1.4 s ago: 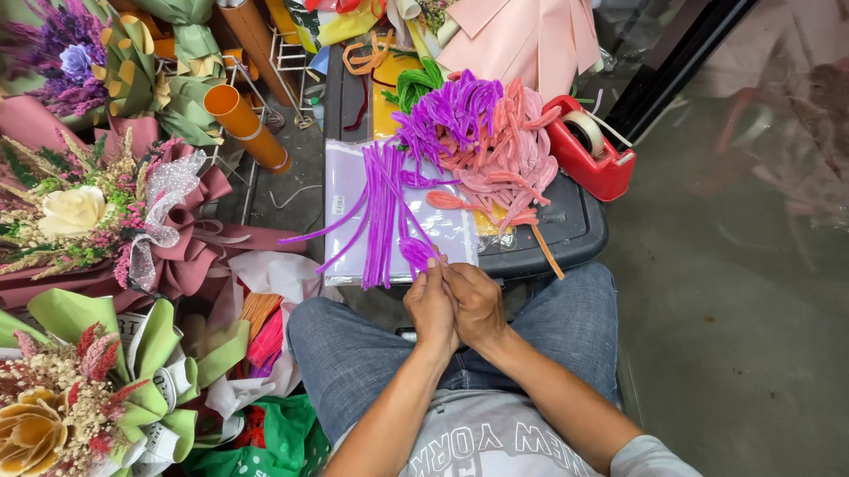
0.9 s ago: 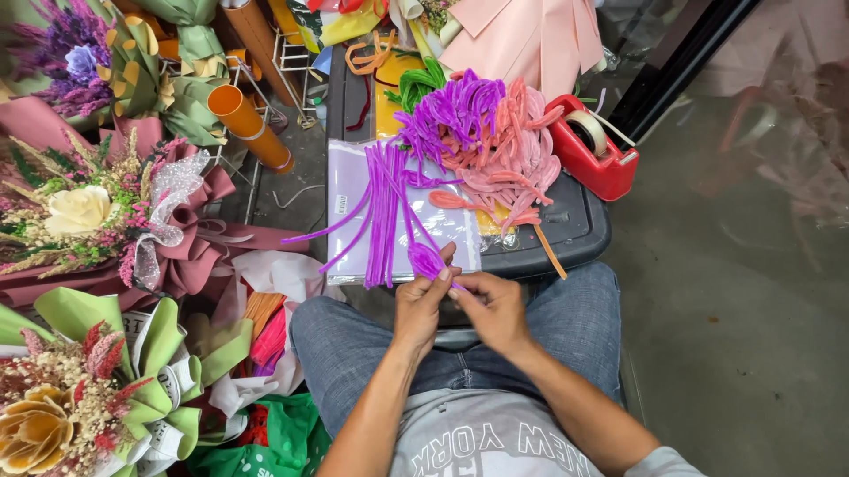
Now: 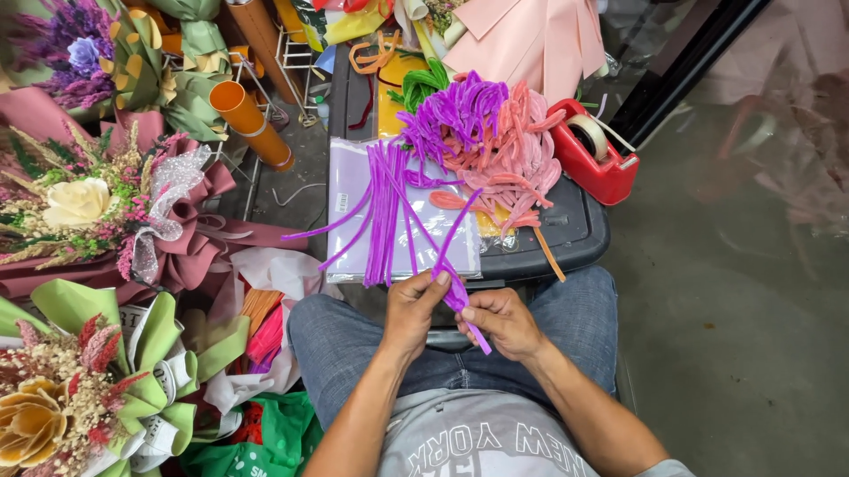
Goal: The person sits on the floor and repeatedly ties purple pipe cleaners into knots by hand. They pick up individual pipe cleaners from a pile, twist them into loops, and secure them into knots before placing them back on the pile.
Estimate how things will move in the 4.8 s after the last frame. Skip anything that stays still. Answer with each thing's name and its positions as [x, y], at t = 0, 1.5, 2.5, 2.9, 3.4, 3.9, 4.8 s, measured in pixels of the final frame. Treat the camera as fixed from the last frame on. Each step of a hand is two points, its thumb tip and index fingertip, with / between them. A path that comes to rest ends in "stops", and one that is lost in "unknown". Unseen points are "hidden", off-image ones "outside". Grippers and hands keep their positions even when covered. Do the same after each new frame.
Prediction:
looped purple pipe cleaner petal: [455, 294] [463, 272] [459, 276] [453, 278] [456, 284] [445, 305] [448, 318]
left hand: [451, 274]/[457, 290] [435, 278]/[441, 266] [464, 301]/[454, 280] [466, 303]/[459, 289] [468, 308]/[463, 301] [448, 285]/[447, 311] [442, 302]/[441, 301]
right hand: [462, 310]/[458, 315] [477, 294]/[468, 300] [462, 288]/[454, 296] [458, 295]/[455, 315] [458, 310]/[461, 324] [452, 320]/[464, 338] [462, 323]/[472, 340]

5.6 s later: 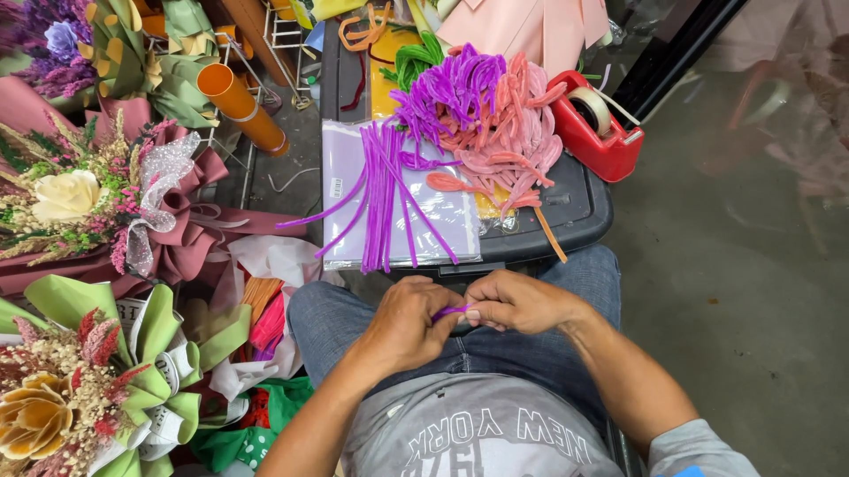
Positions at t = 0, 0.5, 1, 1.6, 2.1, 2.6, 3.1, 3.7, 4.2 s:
looped purple pipe cleaner petal: [444, 313] [460, 303] [442, 274] [447, 272] [472, 308] [455, 292] [457, 314] [447, 328] [468, 325]
left hand: [463, 319]/[465, 311] [462, 310]/[465, 304] [440, 279]/[440, 275] [439, 281]/[444, 277] [461, 309]/[466, 312] [452, 298]/[453, 294] [446, 312]/[452, 317] [456, 328]/[460, 325] [461, 332]/[468, 331]
right hand: [466, 313]/[478, 327] [468, 307]/[482, 318] [472, 291]/[468, 280] [445, 287]/[442, 291] [467, 296]/[467, 303] [454, 295]/[447, 283] [457, 303]/[465, 323] [456, 314]/[473, 337] [463, 311]/[479, 331]

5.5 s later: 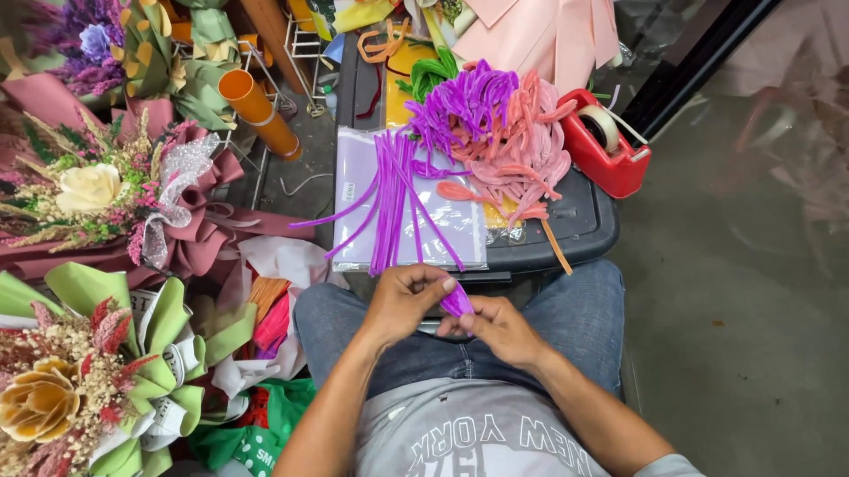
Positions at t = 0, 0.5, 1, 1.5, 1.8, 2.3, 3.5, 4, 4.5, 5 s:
left hand: [454, 282]/[454, 279] [447, 273]/[447, 282] [445, 280]/[447, 296] [442, 273]/[445, 295] [452, 277]/[456, 293] [448, 296]/[454, 313] [452, 280]/[455, 295] [460, 294]/[458, 293] [466, 294]/[463, 299] [455, 282]/[450, 302]
right hand: [455, 316]/[444, 326] [455, 316]/[443, 320] [446, 321]/[444, 332] [443, 332]/[444, 327] [444, 334]/[447, 329] [460, 326]/[459, 319] [455, 331]/[456, 322] [462, 309]/[459, 303] [469, 305]/[466, 303] [442, 340]/[448, 345]

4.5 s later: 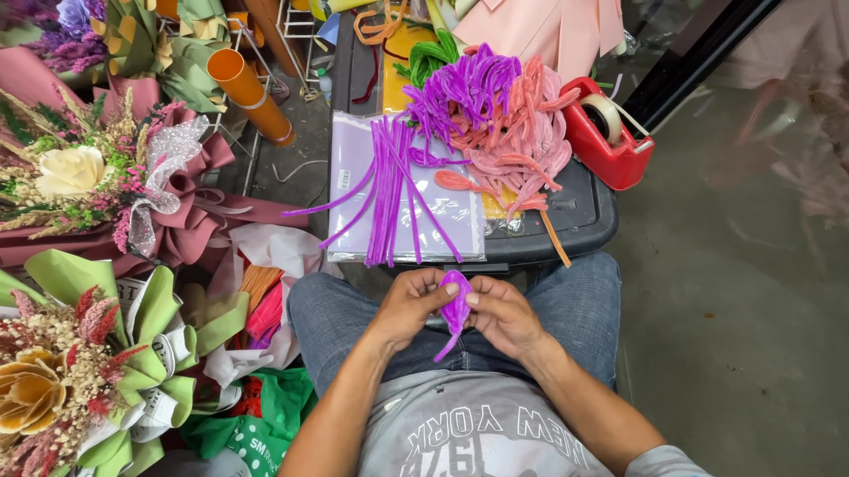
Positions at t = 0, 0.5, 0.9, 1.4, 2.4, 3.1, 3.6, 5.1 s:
left hand: [465, 286]/[462, 290] [453, 273]/[448, 293] [447, 257]/[440, 281] [448, 256]/[444, 279] [452, 263]/[475, 273] [461, 277]/[463, 294] [473, 284]/[471, 305] [454, 269]/[453, 284]
right hand: [467, 296]/[464, 294] [439, 331]/[445, 337] [442, 321]/[444, 329] [452, 306]/[450, 316] [462, 288]/[451, 318] [460, 289]/[452, 316] [442, 325]/[450, 337] [454, 309]/[452, 316]

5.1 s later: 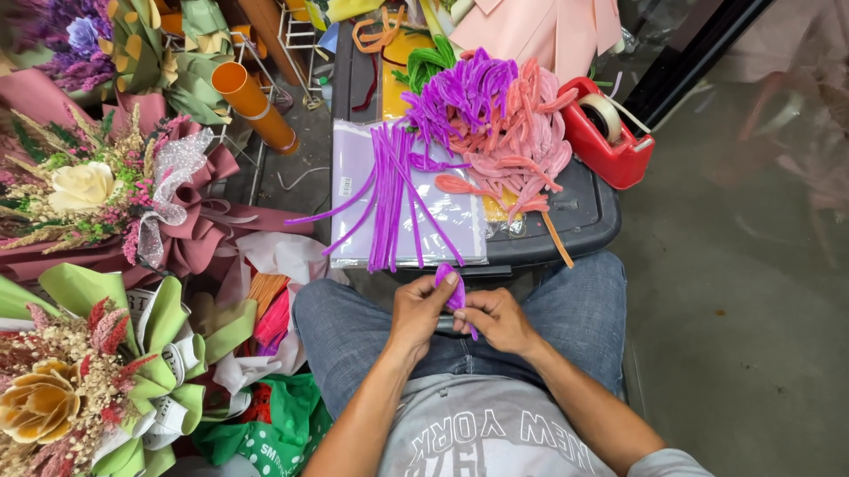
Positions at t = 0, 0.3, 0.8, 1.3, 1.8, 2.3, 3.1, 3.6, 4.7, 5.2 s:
looped purple pipe cleaner petal: [451, 290] [453, 286] [455, 286] [457, 292] [461, 281] [456, 276] [458, 277] [448, 270] hidden hidden
left hand: [453, 273]/[453, 288] [464, 270]/[465, 290] [451, 264]/[456, 281] [455, 252]/[453, 293] [456, 251]/[460, 265] [448, 248]/[453, 259] [467, 282]/[459, 299] [460, 285]/[463, 293] [431, 290]/[435, 290] [415, 232]/[410, 235]
right hand: [456, 312]/[454, 319] [454, 301]/[451, 315] [452, 298]/[453, 316] [456, 305]/[457, 323] [460, 295]/[454, 304] [461, 299]/[452, 302] [452, 306]/[457, 312] [454, 316]/[460, 334] [491, 120]/[493, 141] [483, 260]/[479, 250]

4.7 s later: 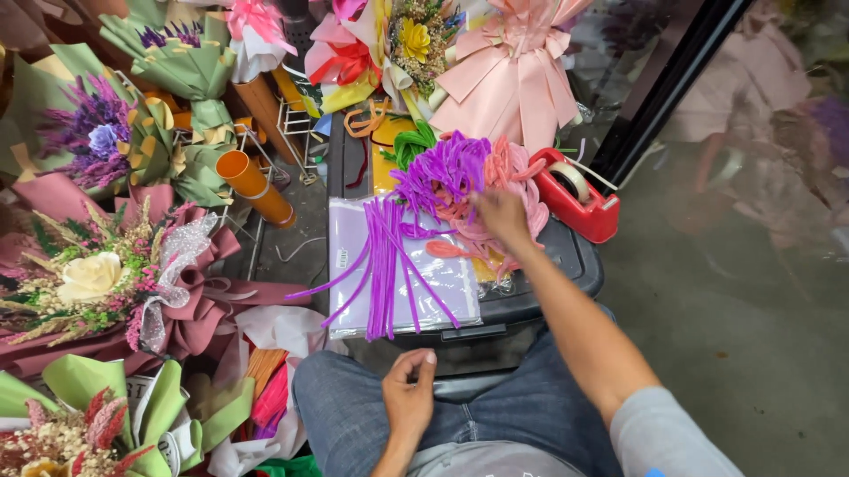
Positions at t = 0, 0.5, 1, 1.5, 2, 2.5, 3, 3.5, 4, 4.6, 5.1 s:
small bunch of straight purple pipe cleaners: hidden hidden [394, 259] [379, 258] [453, 363] [455, 369] [449, 372] [450, 373] [450, 379] [444, 381] [447, 387]
left hand: [430, 355]/[434, 355] [412, 299]/[407, 302] [407, 270]/[400, 263] [383, 270]/[386, 273] [443, 401]/[444, 396] [445, 390]/[450, 392] [447, 377]/[450, 376] [447, 373]/[450, 375] [457, 377]/[463, 381] [437, 391]/[443, 388] [454, 378]/[445, 384]
right hand: [473, 194]/[476, 212] [479, 321]/[474, 311] [466, 356]/[461, 353] [465, 348]/[457, 343] [466, 334]/[452, 337] [465, 341]/[458, 323] [465, 355]/[449, 339] [464, 357]/[448, 347] [462, 358]/[449, 362] [507, 320]/[493, 319] [464, 375]/[459, 379]

